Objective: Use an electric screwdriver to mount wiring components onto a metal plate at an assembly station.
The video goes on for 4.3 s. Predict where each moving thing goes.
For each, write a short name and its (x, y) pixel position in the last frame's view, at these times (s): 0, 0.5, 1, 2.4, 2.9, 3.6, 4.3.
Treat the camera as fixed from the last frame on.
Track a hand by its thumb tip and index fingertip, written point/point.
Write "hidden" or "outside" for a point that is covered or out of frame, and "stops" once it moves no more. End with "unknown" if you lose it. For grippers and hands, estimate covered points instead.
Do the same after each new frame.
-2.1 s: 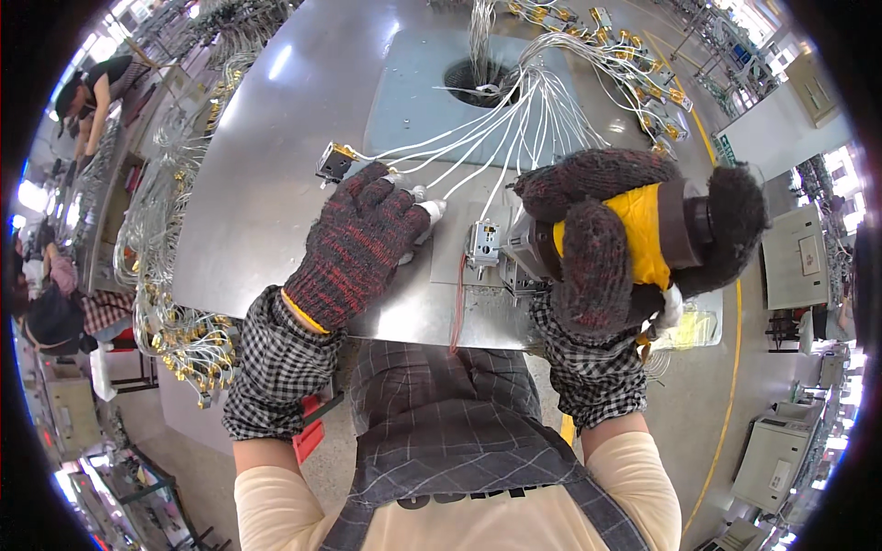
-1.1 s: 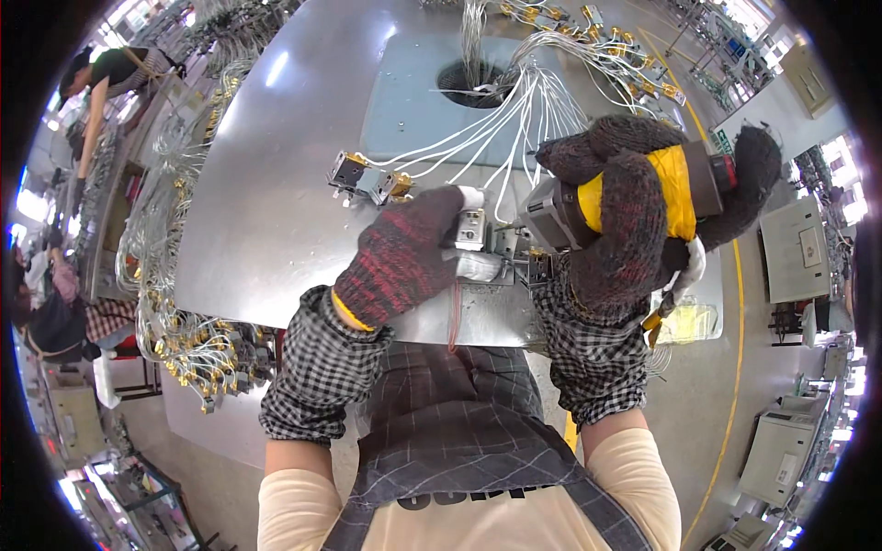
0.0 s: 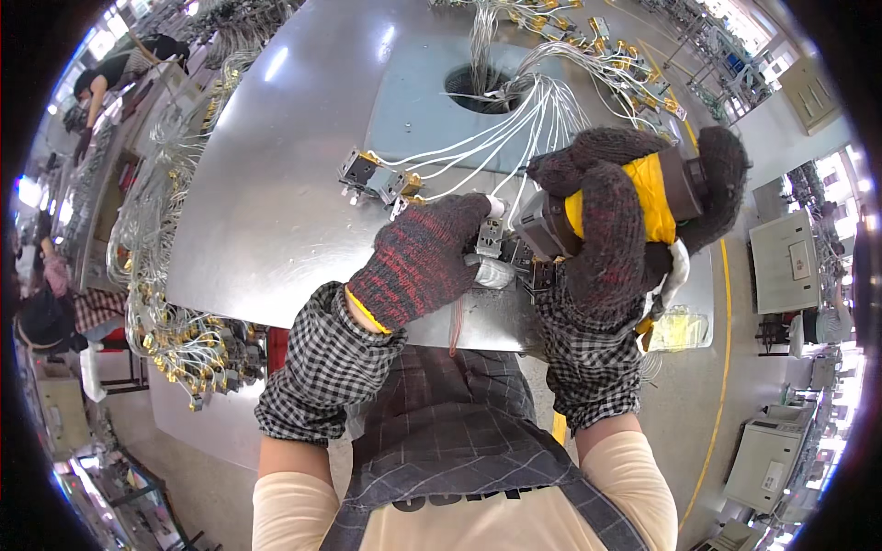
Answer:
electric screwdriver with yellow tape: (609, 207) (604, 198) (684, 215) (614, 200) (681, 213) (616, 213) (663, 211)
bundle of white-wired metal components: (499, 169) (500, 162) (531, 167) (510, 152) (548, 173) (526, 168) (556, 180)
left hand: (501, 274)/(491, 208) (383, 202)/(395, 148) (513, 272)/(510, 195) (425, 230)/(423, 185) (513, 279)/(516, 198) (413, 197)/(414, 136) (504, 263)/(496, 182)
right hand: (612, 182)/(682, 126) (583, 174)/(526, 151) (739, 199)/(776, 159) (580, 169)/(684, 123) (715, 188)/(740, 156) (591, 175)/(697, 145) (681, 175)/(769, 172)

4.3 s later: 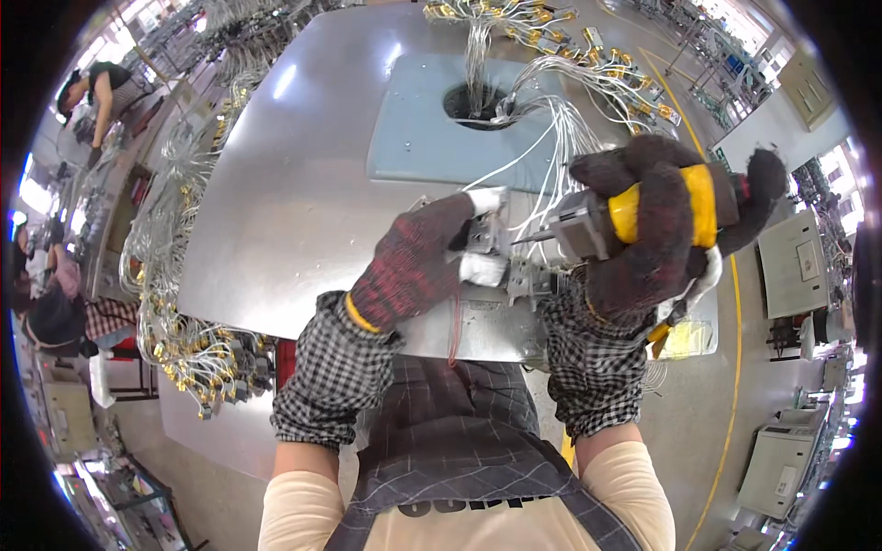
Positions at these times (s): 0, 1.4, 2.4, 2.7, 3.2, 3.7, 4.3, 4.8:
electric screwdriver with yellow tape: (637, 215) (583, 210) (594, 212) (584, 217) (690, 209) (724, 264) (716, 261) (709, 197)
bundle of white-wired metal components: (540, 193) (510, 178) (515, 193) (506, 189) (556, 210) (555, 210) (453, 253) (185, 414)
left hand: (493, 277)/(482, 198) (417, 248)/(431, 199) (488, 286)/(477, 218) (479, 293)/(462, 202) (479, 302)/(490, 229) (542, 110)/(550, 118) (96, 372)/(147, 112) (106, 410)/(118, 399)
right hand: (650, 176)/(748, 162) (547, 191)/(653, 133) (547, 196)/(672, 134) (524, 205)/(646, 141) (719, 188)/(762, 156) (766, 266)/(776, 228) (734, 232)/(730, 227) (691, 168)/(692, 162)

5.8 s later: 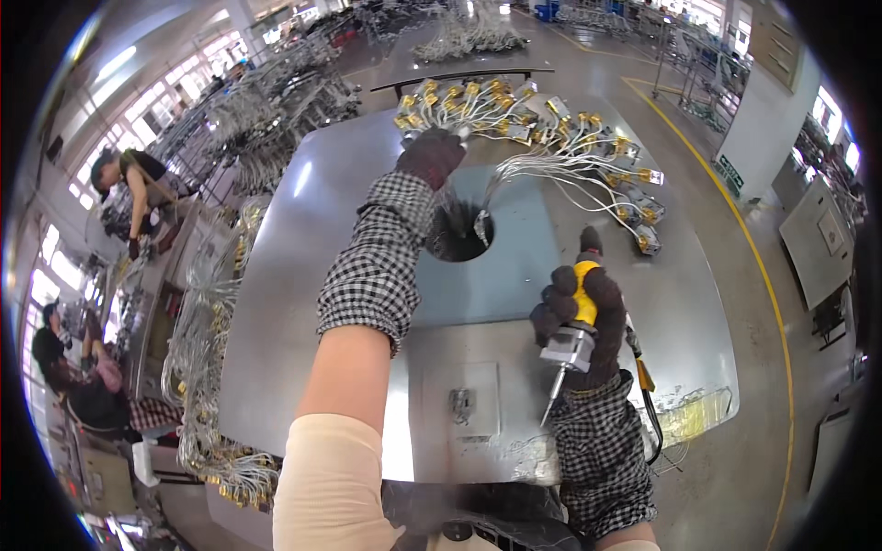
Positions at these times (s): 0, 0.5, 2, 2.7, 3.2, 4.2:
electric screwdriver with yellow tape: (579, 317) (578, 315) (580, 307) (596, 342) (556, 370) (593, 371)
bundle of white-wired metal components: (455, 121) (373, 184) (360, 307) (364, 336) (369, 307) (369, 313)
left hand: (455, 154)/(468, 144) (398, 222)/(402, 213) (427, 426)/(433, 381) (435, 438)/(424, 358) (471, 397)/(471, 361) (484, 418)/(487, 364)
right hand: (604, 277)/(590, 236) (600, 271)/(591, 234) (599, 265)/(589, 229) (604, 326)/(648, 212) (572, 367)/(635, 258) (608, 364)/(700, 250)

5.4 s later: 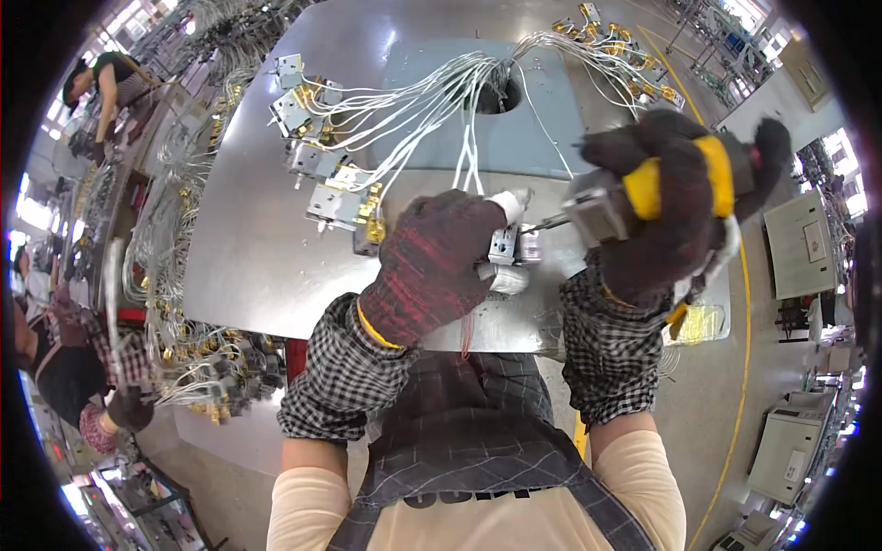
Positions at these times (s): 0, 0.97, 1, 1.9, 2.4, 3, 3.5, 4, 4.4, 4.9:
electric screwdriver with yellow tape: (655, 190) (613, 198) (609, 199) (608, 204) (610, 198) (663, 195) (609, 205) (609, 201) (632, 204) (628, 192)
bundle of white-wired metal components: (389, 135) (393, 142) (395, 142) (391, 146) (390, 140) (401, 138) (395, 138) (401, 138) (399, 138) (409, 129)
left hand: (499, 277)/(500, 200) (510, 279)/(492, 205) (510, 280)/(492, 204) (421, 249)/(424, 211) (414, 284)/(404, 169) (521, 273)/(500, 196) (505, 280)/(481, 214) (441, 307)/(436, 248) (479, 290)/(458, 220) (504, 278)/(487, 206)
right hand: (694, 177)/(720, 115) (644, 188)/(734, 124) (636, 187)/(728, 123) (574, 184)/(672, 124) (623, 169)/(710, 110) (709, 172)/(754, 138) (602, 161)/(680, 128) (605, 163)/(676, 126) (662, 169)/(714, 151) (701, 201)/(747, 133)

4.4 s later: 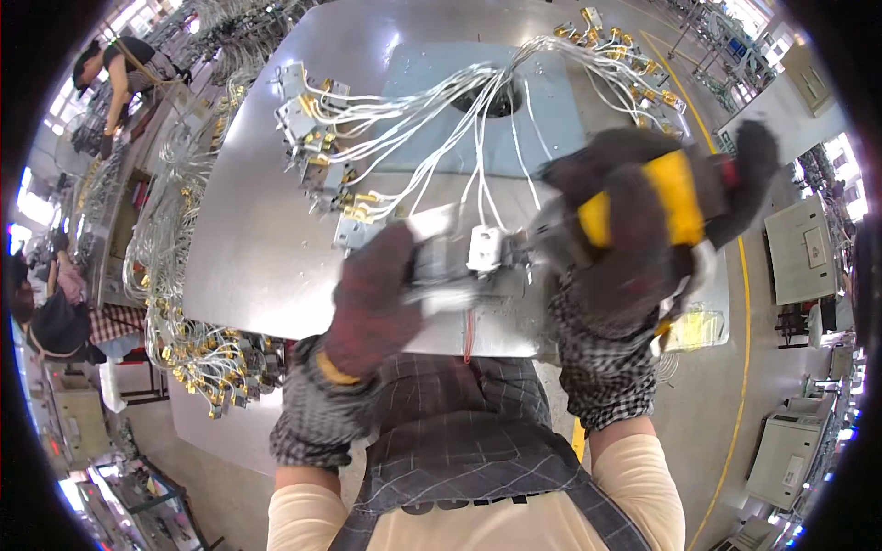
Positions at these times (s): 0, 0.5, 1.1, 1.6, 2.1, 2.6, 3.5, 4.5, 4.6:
electric screwdriver with yellow tape: (631, 209) (626, 197) (621, 203) (605, 211) (643, 195) (623, 202) (609, 204) stops
bundle of white-wired metal components: (400, 141) (410, 132) (408, 131) (408, 137) (408, 140) (414, 140) stops
left hand: (477, 293)/(458, 224) (503, 282)/(487, 210) (476, 266)/(482, 222) (377, 261)/(380, 197) (499, 291)/(491, 206) (499, 286)/(486, 213) (437, 284)/(462, 227) (416, 257)/(417, 201) (413, 256)/(413, 200)
right hand: (661, 175)/(713, 158) (699, 207)/(747, 139) (660, 218)/(724, 137) (585, 207)/(674, 113) (664, 152)/(739, 106) (668, 174)/(705, 114) (564, 177)/(675, 118) (633, 199)/(674, 119) (615, 195)/(674, 115)

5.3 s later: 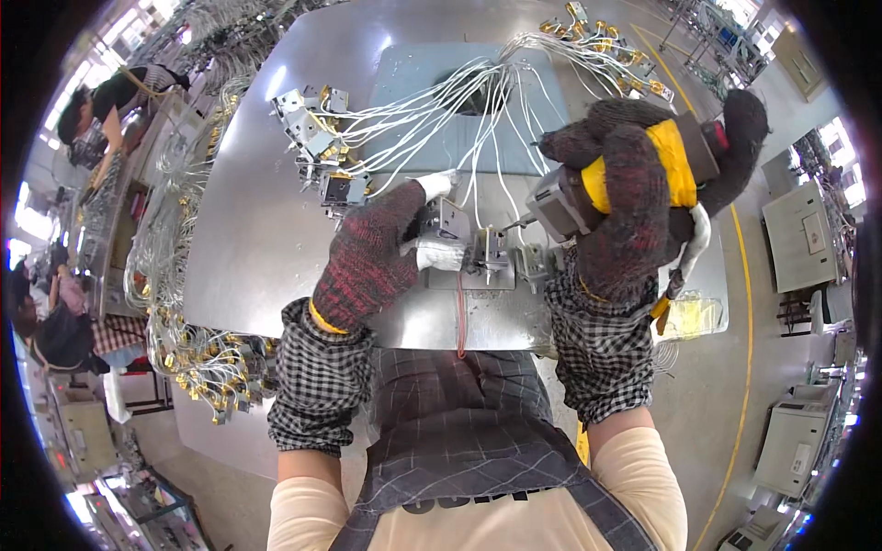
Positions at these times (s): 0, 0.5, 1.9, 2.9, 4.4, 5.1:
electric screwdriver with yellow tape: (623, 176) (615, 182) (613, 185) (585, 194) (605, 186) (594, 188)
left hand: (461, 246)/(452, 180) (492, 269)/(481, 211) (478, 265)/(478, 199) (327, 151)/(307, 107) (500, 270)/(477, 210) (375, 232)/(378, 191)
right hand: (634, 142)/(729, 97) (652, 150)/(717, 101) (631, 159)/(731, 97) (549, 171)/(690, 98) (576, 158)/(706, 100) (533, 158)/(679, 86)

